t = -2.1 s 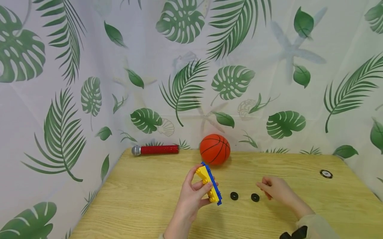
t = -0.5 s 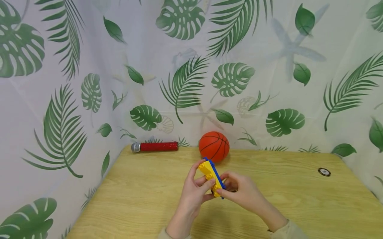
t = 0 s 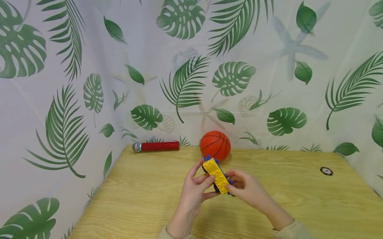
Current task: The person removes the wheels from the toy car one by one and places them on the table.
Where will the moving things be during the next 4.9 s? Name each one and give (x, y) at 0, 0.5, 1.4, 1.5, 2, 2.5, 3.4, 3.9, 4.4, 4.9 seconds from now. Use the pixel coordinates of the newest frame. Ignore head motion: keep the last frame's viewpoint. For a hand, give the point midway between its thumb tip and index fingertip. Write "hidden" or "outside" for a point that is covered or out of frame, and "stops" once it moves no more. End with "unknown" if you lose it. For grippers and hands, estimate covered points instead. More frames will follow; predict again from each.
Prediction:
yellow and blue toy car: (216, 175) (217, 176) (222, 174) (221, 174) (222, 167) (222, 170) (220, 177) (218, 182) (219, 186) (220, 190)
black toy wheel: (217, 189) (222, 189) (233, 184) (234, 183) (236, 172) (236, 168) (230, 170) (226, 174) (225, 176) (226, 178)
black toy wheel: (204, 169) (203, 172) (211, 181) (211, 180) (215, 179) (220, 186) (224, 192) (223, 197) (223, 201) (225, 204)
left hand: (212, 162) (212, 161) (215, 165) (215, 165) (215, 166) (221, 168) (223, 168) (224, 173) (223, 169) (225, 172)
right hand: (226, 176) (228, 172) (233, 165) (233, 163) (235, 160) (237, 158) (231, 160) (230, 168) (228, 172) (228, 176)

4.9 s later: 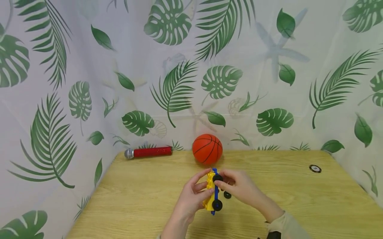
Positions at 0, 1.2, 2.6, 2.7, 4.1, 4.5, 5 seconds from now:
yellow and blue toy car: (212, 191) (213, 194) (214, 194) (214, 194) (205, 188) stops
black toy wheel: (218, 179) (217, 183) (219, 182) (219, 182) (241, 179) (245, 179) (254, 178)
black toy wheel: (217, 205) (218, 209) (220, 207) (220, 207) (212, 199) stops
left hand: (216, 173) (217, 175) (218, 174) (218, 174) (208, 170) (206, 168) (206, 168)
right hand: (219, 177) (218, 180) (221, 180) (221, 180) (245, 177) (248, 175) (257, 174)

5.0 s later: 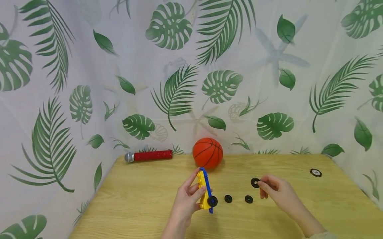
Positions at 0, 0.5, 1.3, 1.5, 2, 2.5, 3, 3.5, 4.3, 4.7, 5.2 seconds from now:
black toy wheel: (256, 183) (260, 183) (265, 193) (266, 194) (265, 198) stops
right hand: (258, 178) (262, 178) (267, 188) (268, 189) (267, 192) (269, 195) (270, 192) (267, 183) (252, 172) (241, 175) (228, 180)

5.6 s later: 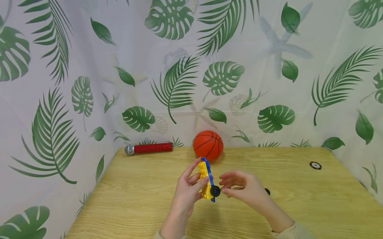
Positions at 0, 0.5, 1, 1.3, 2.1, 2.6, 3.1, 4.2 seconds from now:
yellow and blue toy car: (207, 179) (208, 181) (210, 183) (211, 184) (212, 186) stops
black toy wheel: (215, 191) (217, 192) (220, 193) (221, 193) (222, 194) (221, 195) (222, 195) (225, 196)
left hand: (208, 163) (209, 164) (213, 167) (214, 169) (215, 171) stops
right hand: (224, 179) (219, 183) (221, 185) (221, 186) (222, 186) (222, 190) (223, 190) (226, 191)

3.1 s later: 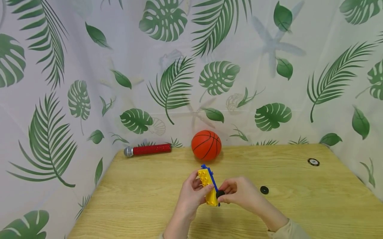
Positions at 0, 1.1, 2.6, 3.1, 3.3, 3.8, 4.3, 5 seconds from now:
yellow and blue toy car: (209, 186) (211, 187) (205, 181) (205, 181) (205, 181) (205, 180) (204, 179) (202, 179)
black toy wheel: (220, 195) (223, 195) (234, 185) (252, 185) (260, 186) (276, 185) (284, 185) (286, 187)
left hand: (213, 171) (215, 171) (206, 167) (205, 166) (205, 166) (205, 166) stops
right hand: (221, 190) (224, 190) (236, 175) (252, 176) (259, 177) (273, 176) (280, 178) (283, 181)

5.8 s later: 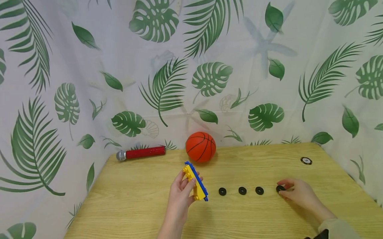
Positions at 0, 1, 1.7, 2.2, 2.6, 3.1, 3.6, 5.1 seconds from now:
yellow and blue toy car: (196, 181) (196, 183) (198, 182) (199, 184) (198, 184) (202, 183) (208, 188) (213, 192)
left hand: (196, 168) (196, 169) (198, 168) (199, 168) (200, 169) (204, 169) (210, 173) (209, 181)
right hand: (277, 182) (274, 181) (269, 164) (251, 161) (239, 161) (225, 162) (219, 168) (227, 179)

